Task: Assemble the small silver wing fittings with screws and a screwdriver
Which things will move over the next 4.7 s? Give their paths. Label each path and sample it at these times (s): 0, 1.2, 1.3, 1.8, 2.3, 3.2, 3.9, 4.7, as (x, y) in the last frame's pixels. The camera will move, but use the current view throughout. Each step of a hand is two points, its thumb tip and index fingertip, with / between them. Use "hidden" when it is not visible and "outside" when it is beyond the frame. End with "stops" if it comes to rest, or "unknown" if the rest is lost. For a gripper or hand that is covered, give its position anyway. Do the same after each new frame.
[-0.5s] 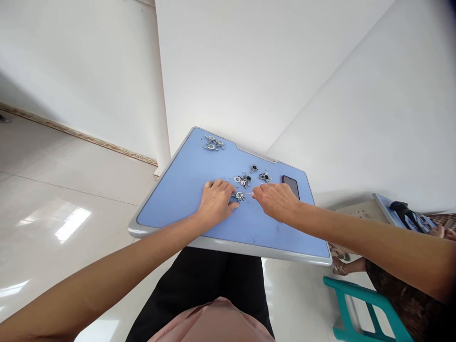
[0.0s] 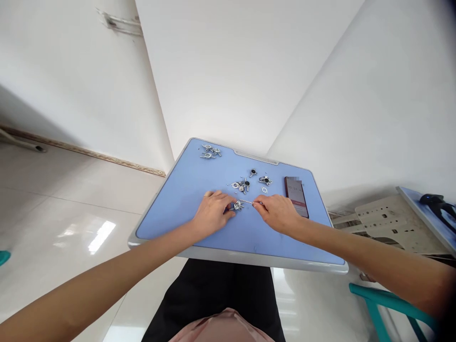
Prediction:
small screwdriver: (253, 202) (259, 216) (258, 215) (256, 215) (252, 217) (252, 210) (254, 209) hidden
silver wing fitting: (237, 205) (243, 217) stops
left hand: (233, 212)/(236, 208) (243, 221)/(245, 220) stops
right hand: (256, 203)/(256, 209) (269, 217)/(266, 221) (271, 218)/(265, 221) (269, 219)/(264, 220) (266, 219)/(262, 220) (260, 211)/(252, 205) (259, 205)/(261, 205) unknown

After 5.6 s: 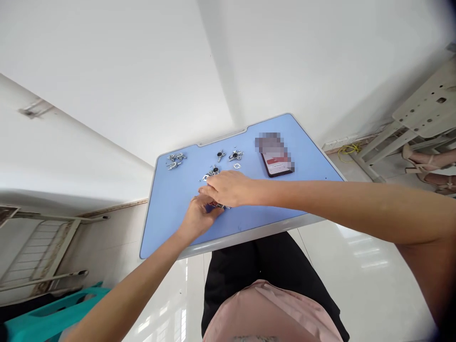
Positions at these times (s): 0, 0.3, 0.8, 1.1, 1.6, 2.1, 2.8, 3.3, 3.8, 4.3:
small screwdriver: hidden hidden (215, 198) (217, 197) (211, 197) (213, 197) (222, 192) (222, 197) (227, 191) (218, 191)
left hand: (220, 207)/(222, 206) (221, 209)/(223, 206) (222, 209)/(224, 206) (222, 209)/(224, 206) (222, 208)/(224, 207) (222, 209)/(223, 208) (217, 206)/(225, 192) (216, 214)/(214, 198) (214, 210)/(216, 193) (207, 200)/(210, 185)
right hand: (201, 189)/(214, 196) (205, 190)/(217, 191) (216, 197)/(216, 199) (214, 194)/(227, 197) (210, 200)/(212, 202) (210, 196)/(216, 199) (219, 190)/(222, 195) (225, 209)/(218, 206) (227, 201)/(222, 197) (213, 203)/(213, 200)

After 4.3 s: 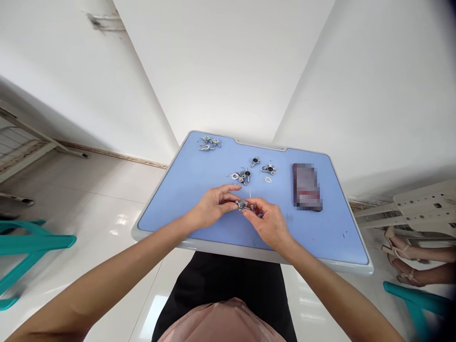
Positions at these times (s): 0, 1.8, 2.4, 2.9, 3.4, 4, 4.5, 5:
small screwdriver: (251, 199) (246, 193) (242, 207) (241, 205) (242, 207) (250, 202) (247, 203) (245, 195)
silver wing fitting: (242, 205) (234, 208) (233, 209) (232, 211) (232, 213) (232, 218) (234, 217) (235, 209)
left hand: (240, 205)/(243, 190) (238, 210)/(237, 205) (235, 211)/(234, 208) (232, 210)/(232, 210) (232, 210)/(232, 212) (230, 215)/(232, 214) (230, 218)/(238, 213) (227, 208)/(234, 206)
right hand: (243, 209)/(240, 205) (243, 206)/(238, 205) (242, 217)/(241, 227) (242, 217)/(240, 225) (241, 218)/(239, 227) (231, 223)/(239, 219) (239, 220)/(234, 217) (247, 215)/(236, 196)

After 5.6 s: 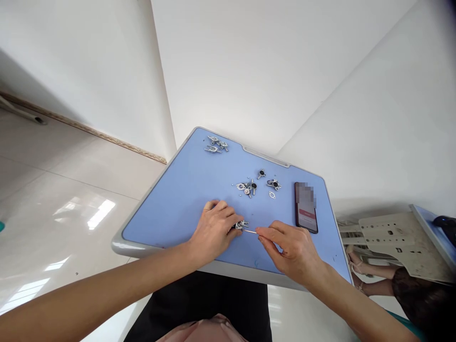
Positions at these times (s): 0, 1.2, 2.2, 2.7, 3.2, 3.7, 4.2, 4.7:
small screwdriver: (257, 233) (248, 225) (255, 221) (249, 222) (248, 222) (247, 222) (250, 223) (253, 224)
left hand: (240, 228)/(243, 223) (238, 227)/(242, 225) (243, 227)/(241, 224) (243, 227)/(242, 224) (241, 226)/(242, 225) (240, 227)/(240, 224) (238, 223)/(238, 231) (240, 228)/(241, 228)
right hand: (263, 235)/(255, 233) (254, 221)/(255, 226) (261, 220)/(256, 224) (253, 217)/(257, 217) (261, 221)/(257, 227) (266, 223)/(254, 224) (252, 225)/(253, 232) (269, 223)/(259, 224)

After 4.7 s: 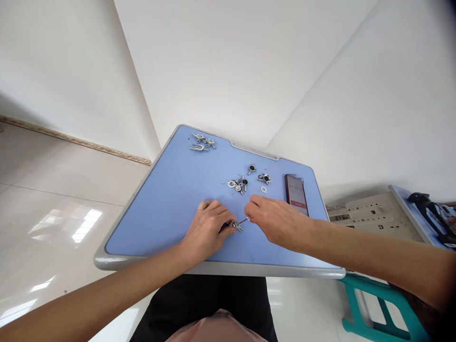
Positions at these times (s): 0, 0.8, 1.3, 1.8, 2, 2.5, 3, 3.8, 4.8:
small screwdriver: (247, 219) (244, 224) (249, 226) (245, 246) (244, 247) (245, 222) (241, 224) (247, 227) (230, 228)
right hand: (262, 217)/(252, 219) (260, 219)/(250, 230) (261, 225)/(252, 228) (248, 232)/(241, 230) (249, 233)/(245, 239) (245, 225)/(244, 227) (243, 222)/(243, 225) (252, 224)/(262, 233) (237, 222)/(237, 225)

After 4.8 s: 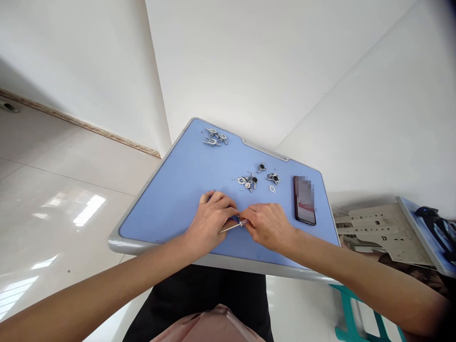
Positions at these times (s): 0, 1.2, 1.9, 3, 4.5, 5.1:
small screwdriver: (238, 225) (238, 223) (253, 216) (251, 217) (262, 210) (259, 231)
silver wing fitting: (240, 219) (240, 208) (237, 211) (238, 220) (238, 222) (241, 225)
left hand: (236, 217)/(241, 218) (236, 218)/(238, 221) (236, 216)/(242, 208) (239, 223)/(238, 221) (240, 226)/(243, 214) (239, 224)/(242, 223)
right hand: (246, 220)/(245, 223) (253, 210)/(249, 216) (251, 213)/(246, 212) (245, 219)/(243, 225) (256, 217)/(260, 221) (257, 236)/(256, 242)

